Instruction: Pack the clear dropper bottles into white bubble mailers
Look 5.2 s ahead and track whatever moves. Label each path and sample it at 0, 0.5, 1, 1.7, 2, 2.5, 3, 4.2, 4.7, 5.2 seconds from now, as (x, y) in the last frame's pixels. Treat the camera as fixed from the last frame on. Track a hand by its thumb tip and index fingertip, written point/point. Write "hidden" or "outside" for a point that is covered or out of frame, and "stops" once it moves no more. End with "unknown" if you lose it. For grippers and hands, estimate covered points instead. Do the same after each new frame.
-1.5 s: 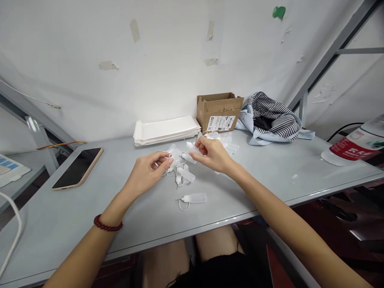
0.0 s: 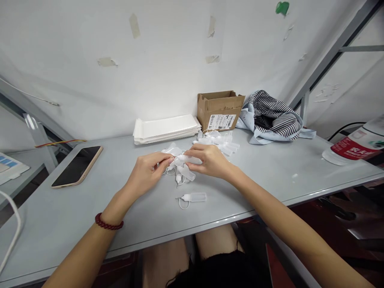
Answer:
right hand: (187, 162)/(184, 158) (187, 163)/(185, 159) (189, 161)/(186, 160) (186, 164)/(184, 162) (185, 163)/(183, 163) (186, 161)/(182, 157) (187, 160)/(184, 158) (185, 163)/(182, 160) (184, 163)/(181, 160) (198, 162)/(199, 157)

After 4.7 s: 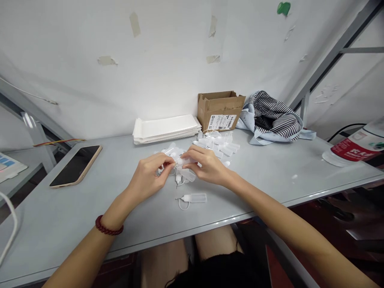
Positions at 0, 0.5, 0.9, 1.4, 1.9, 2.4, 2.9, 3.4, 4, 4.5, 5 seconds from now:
clear dropper bottle with white cap: (186, 162) (193, 158) (187, 158) (187, 158) (187, 158) hidden hidden hidden hidden hidden hidden
clear dropper bottle with white cap: hidden (220, 169) (220, 169) (219, 167) (207, 150) (190, 148) (189, 152) (185, 155) stops
left hand: (173, 164)/(176, 166) (171, 164)/(172, 168) (170, 162)/(169, 159) (169, 159)/(168, 151) (169, 158)/(168, 151) (180, 166)/(180, 167) (167, 153)/(168, 155) (169, 156)/(174, 156) (168, 156)/(173, 156) (166, 155)/(170, 155) (166, 155)/(170, 155)
right hand: (184, 163)/(181, 161) (199, 162)/(200, 157) (214, 167)/(214, 161) (220, 177)/(219, 170) (205, 154)/(202, 153) (192, 156)/(196, 152) (192, 158)/(189, 149) (190, 159)/(185, 153) (189, 160)/(185, 155) (191, 156)/(186, 151) (190, 157)/(186, 152)

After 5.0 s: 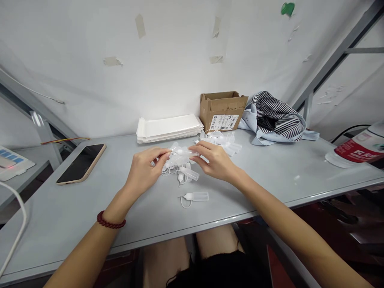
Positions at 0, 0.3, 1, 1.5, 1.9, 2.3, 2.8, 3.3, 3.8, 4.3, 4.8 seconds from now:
clear dropper bottle with white cap: (187, 152) (186, 152) (186, 155) (185, 154) (186, 153) (185, 156) (185, 158) (185, 153) (184, 159) stops
left hand: (169, 154)/(173, 154) (169, 154)/(173, 154) (170, 157)/(176, 158) (171, 156)/(176, 156) (171, 156)/(173, 156) (171, 158)/(175, 161) (172, 159)/(175, 162) (171, 157)/(174, 154) (173, 161)/(176, 165) (174, 167)/(177, 173) (171, 160)/(170, 165)
right hand: (192, 157)/(188, 151) (193, 157)/(189, 152) (193, 157)/(187, 155) (192, 156)/(187, 153) (193, 154)/(187, 152) (193, 156)/(187, 155) (192, 157)/(186, 157) (193, 154)/(187, 150) (192, 157)/(186, 156) (191, 163)/(187, 163) (196, 151)/(195, 147)

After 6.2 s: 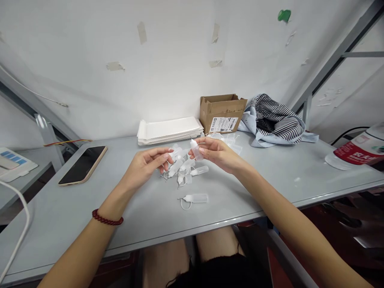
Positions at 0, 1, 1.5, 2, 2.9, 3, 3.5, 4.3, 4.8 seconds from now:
clear dropper bottle with white cap: (196, 150) (189, 162) stops
left hand: (170, 154)/(174, 152) (175, 160)/(177, 160) (174, 159)/(176, 160) (175, 160)/(178, 160) (176, 164)/(181, 164) (176, 164)/(181, 165) (175, 162)/(176, 165) (177, 166)/(180, 169) (177, 166)/(179, 170)
right hand: (198, 149)/(193, 145) (189, 160)/(184, 161) (189, 160)/(184, 161) (189, 161)/(184, 162) (187, 163)/(184, 164) (186, 163)/(184, 163) (187, 160)/(190, 159) stops

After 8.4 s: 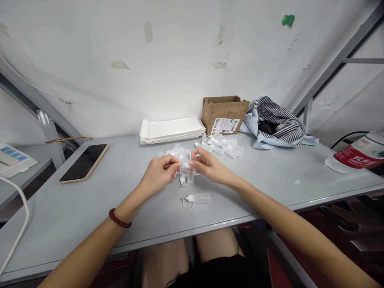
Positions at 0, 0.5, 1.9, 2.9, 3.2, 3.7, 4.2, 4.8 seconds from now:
clear dropper bottle with white cap: (204, 146) (204, 146) (200, 148) (197, 146) (195, 153) (194, 156) stops
left hand: (182, 164)/(180, 170) (184, 164)/(181, 170) (171, 153)/(168, 158) (180, 160)/(181, 163) stops
right hand: (188, 162)/(193, 161) (187, 162)/(192, 161) (202, 154)/(196, 153) (196, 150)/(203, 146) (194, 154)/(194, 153) (192, 157)/(193, 156) stops

